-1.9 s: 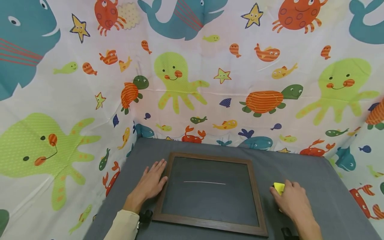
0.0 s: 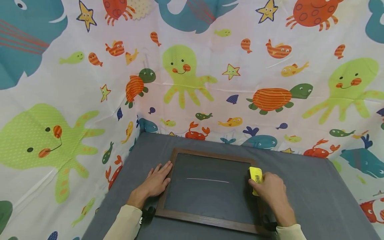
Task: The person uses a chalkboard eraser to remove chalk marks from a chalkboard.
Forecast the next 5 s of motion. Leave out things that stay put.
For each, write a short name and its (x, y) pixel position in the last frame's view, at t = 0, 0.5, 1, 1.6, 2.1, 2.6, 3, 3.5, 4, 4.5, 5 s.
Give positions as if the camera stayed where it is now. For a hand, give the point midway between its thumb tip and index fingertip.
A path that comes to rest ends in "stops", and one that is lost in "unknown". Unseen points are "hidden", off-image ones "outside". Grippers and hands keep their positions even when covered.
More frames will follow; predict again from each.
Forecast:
yellow chalkboard eraser: (256, 181) (239, 183) (232, 182) (206, 177) (189, 177) (187, 178) (196, 177) (219, 177) (240, 182) stops
right hand: (257, 179) (240, 182) (233, 180) (206, 176) (189, 174) (187, 174) (196, 175) (219, 175) (241, 180) stops

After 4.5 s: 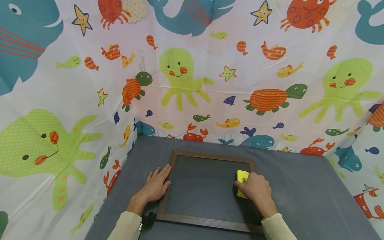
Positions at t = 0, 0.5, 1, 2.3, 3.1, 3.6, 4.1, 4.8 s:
yellow chalkboard eraser: (243, 184) (241, 184) (223, 180) (185, 180) (199, 178) (218, 179) (234, 182) (238, 181)
right hand: (244, 182) (241, 182) (223, 178) (185, 178) (199, 176) (218, 176) (235, 180) (239, 178)

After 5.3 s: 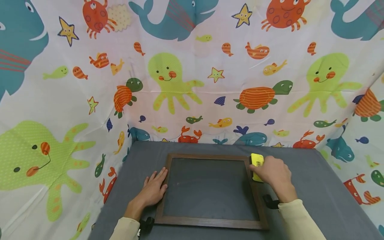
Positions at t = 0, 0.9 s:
yellow chalkboard eraser: (257, 167) (276, 192)
right hand: (259, 167) (276, 189)

